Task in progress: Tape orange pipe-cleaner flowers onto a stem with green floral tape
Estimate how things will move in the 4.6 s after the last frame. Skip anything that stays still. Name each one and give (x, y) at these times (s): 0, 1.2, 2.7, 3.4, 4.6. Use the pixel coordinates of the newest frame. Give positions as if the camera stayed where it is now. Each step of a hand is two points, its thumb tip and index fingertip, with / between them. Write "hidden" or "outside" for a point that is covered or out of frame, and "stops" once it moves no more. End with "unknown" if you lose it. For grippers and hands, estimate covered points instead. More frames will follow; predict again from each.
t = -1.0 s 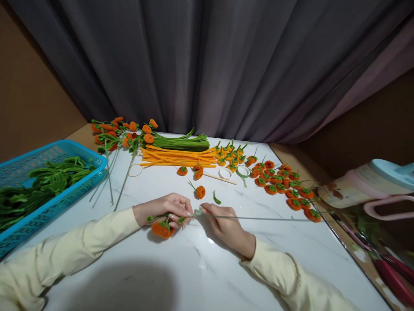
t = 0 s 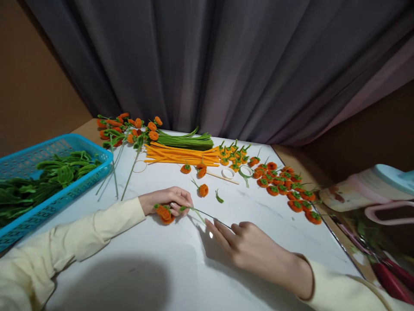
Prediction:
wire stem with orange pipe-cleaner flower: (204, 213) (216, 215) (217, 211) (213, 203) (199, 187)
strip of green floral tape: (200, 217) (204, 228) (202, 231) (203, 218) (208, 205)
orange pipe-cleaner flower head: (166, 217) (159, 227) (162, 229) (157, 224) (156, 216)
left hand: (191, 206)/(189, 207) (193, 214)/(193, 218) (197, 216)/(200, 217) (198, 208)/(198, 209) (193, 194)/(193, 206)
right hand: (229, 236)/(208, 223) (205, 223)/(198, 236) (204, 231)/(195, 237) (204, 229)/(197, 234) (230, 220)/(221, 206)

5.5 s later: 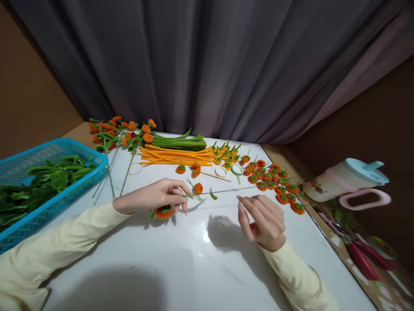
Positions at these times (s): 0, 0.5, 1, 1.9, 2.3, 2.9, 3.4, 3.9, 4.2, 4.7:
wire stem with orange pipe-cleaner flower: (194, 195) (213, 221) (211, 243) (208, 209) (212, 227) (212, 220) (222, 237) (226, 230) (227, 231) (228, 225)
strip of green floral tape: (198, 199) (206, 223) (201, 232) (188, 213) (188, 211) (188, 211) (186, 213) (190, 209) (195, 210) (195, 205)
orange pipe-cleaner flower head: (164, 212) hidden hidden (155, 227) (150, 237) (155, 231) (152, 233) hidden hidden hidden
left hand: (190, 199)/(190, 200) (188, 210)/(198, 210) (191, 228)/(195, 229) (186, 212)/(185, 204) (184, 225)/(181, 214) (182, 217)/(185, 211) (181, 226)/(187, 221) (170, 211)/(181, 214) (195, 222)/(186, 226) (190, 203)/(195, 203)
right hand: (238, 204)/(233, 200) (207, 231)/(188, 221) (195, 227)/(192, 225) (190, 233)/(181, 230) (195, 217)/(186, 208) (197, 219)/(182, 200) (196, 231)/(181, 199) (196, 217)/(188, 186) (198, 215)/(188, 188) (201, 210)/(191, 190)

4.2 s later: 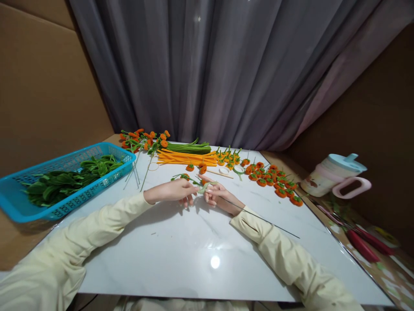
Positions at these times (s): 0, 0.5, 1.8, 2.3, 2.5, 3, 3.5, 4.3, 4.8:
wire stem with orange pipe-cleaner flower: (230, 203) (231, 200) (229, 202) (229, 204) (229, 204) (230, 205) (229, 203) (237, 210) (228, 207)
strip of green floral tape: (204, 188) (204, 186) (201, 191) (198, 195) (198, 194) (195, 200) (197, 196) (204, 198) (200, 205)
orange pipe-cleaner flower head: hidden hidden hidden hidden hidden (177, 194) (174, 197) (168, 203) (158, 200)
left hand: (204, 193)/(197, 201) (200, 183)/(203, 185) (192, 194)/(203, 190) (194, 189)/(197, 193) (195, 185)/(197, 189) (186, 162)/(187, 162) (192, 192)/(195, 191) (187, 204)/(192, 210) (179, 201)/(193, 204)
right hand: (207, 191)/(197, 175) (209, 189)/(200, 176) (206, 193)/(197, 186) (204, 195)/(195, 189) (204, 195)/(195, 189) (203, 197)/(194, 191) (204, 195)/(196, 189) (240, 200)/(221, 201) (287, 208)/(256, 196)

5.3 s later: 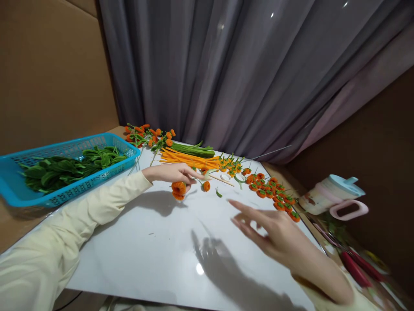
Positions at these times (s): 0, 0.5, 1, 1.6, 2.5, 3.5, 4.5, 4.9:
wire stem with orange pipe-cleaner flower: (217, 172) (203, 183) (203, 181) (211, 172) (235, 213) (236, 209) (228, 188) (246, 187)
strip of green floral tape: (202, 180) (199, 186) (197, 180) (211, 193) (206, 196) (208, 196) (216, 188) (207, 183)
orange pipe-cleaner flower head: (179, 192) (179, 191) (179, 189) (182, 184) (177, 203) (184, 194) (185, 185) (186, 188)
left hand: (192, 183)/(207, 185) (188, 182)/(199, 189) (197, 184)/(198, 180) (199, 176)/(198, 173) (200, 202)/(197, 199) (201, 191)/(200, 191) (204, 181)/(204, 182) (205, 180)/(200, 184)
right hand: (242, 225)/(231, 206) (210, 186)/(206, 188) (213, 181)/(206, 184) (220, 221)/(221, 208) (221, 191)/(208, 177) (209, 196)/(199, 198) (211, 184)/(207, 206) (211, 196)/(210, 200)

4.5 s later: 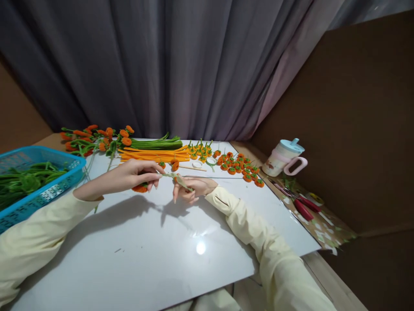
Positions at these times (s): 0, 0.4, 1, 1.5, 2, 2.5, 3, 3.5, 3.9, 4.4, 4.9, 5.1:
wire stem with orange pipe-cleaner flower: (191, 176) (205, 171) (202, 204) (204, 205) (206, 207) (203, 214) (202, 206) (202, 201) (205, 206) stops
strip of green floral tape: (179, 180) (167, 177) (185, 176) (184, 198) (184, 195) (165, 204) (172, 199) (170, 196) (166, 186) (163, 203) (164, 193) (167, 194)
orange pipe-cleaner flower head: (140, 187) (138, 191) (138, 202) (138, 200) (142, 197) (143, 195) (143, 191) (143, 191) (143, 195) (143, 191) stops
left hand: (162, 177)/(165, 177) (160, 176)/(156, 181) (161, 193)/(167, 191) (163, 191)/(167, 187) (161, 189)/(165, 190) (160, 188)/(163, 190) (160, 183)/(164, 184) (162, 183)/(164, 183) (159, 186)/(159, 187) (160, 183)/(163, 183) (159, 181)/(164, 180) (161, 180)/(164, 181)
right hand: (174, 177)/(175, 201) (175, 190)/(177, 194) (195, 158)/(186, 134) (163, 184)/(169, 200) (167, 184)/(174, 192) (166, 205)/(166, 209) (171, 195)/(165, 195) (166, 191)/(162, 196) (168, 182)/(164, 183) (184, 208)/(166, 229) (169, 192)/(169, 189) (167, 192)/(173, 198)

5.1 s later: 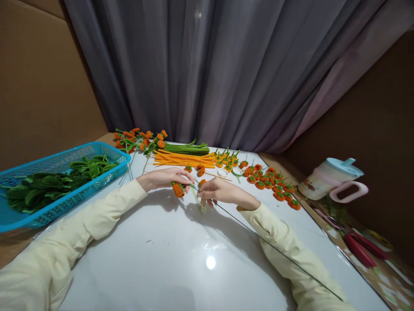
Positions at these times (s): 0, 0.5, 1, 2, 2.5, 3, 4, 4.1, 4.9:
wire stem with orange pipe-cleaner flower: (236, 220) (236, 213) (236, 216) (237, 218) (236, 217) (240, 229) (232, 225) stops
strip of green floral tape: (197, 199) (205, 189) (203, 192) (195, 178) (194, 173) (193, 212) (197, 206) (197, 206) (197, 197)
orange pipe-cleaner flower head: (179, 189) (182, 182) (182, 186) (185, 196) stops
left hand: (194, 184)/(196, 185) (191, 172)/(194, 170) (194, 167)/(195, 173) (188, 163)/(188, 167) (187, 160)/(187, 164) (186, 160)/(186, 163) (189, 163)/(189, 170) (189, 163)/(190, 170) (188, 163)/(195, 169)
right hand: (198, 196)/(202, 203) (205, 187)/(203, 192) (202, 189)/(202, 195) (196, 185)/(193, 175) (202, 184)/(202, 154) (213, 220)/(206, 243) (196, 181)/(193, 180) (197, 181)/(194, 182) (210, 179)/(205, 170)

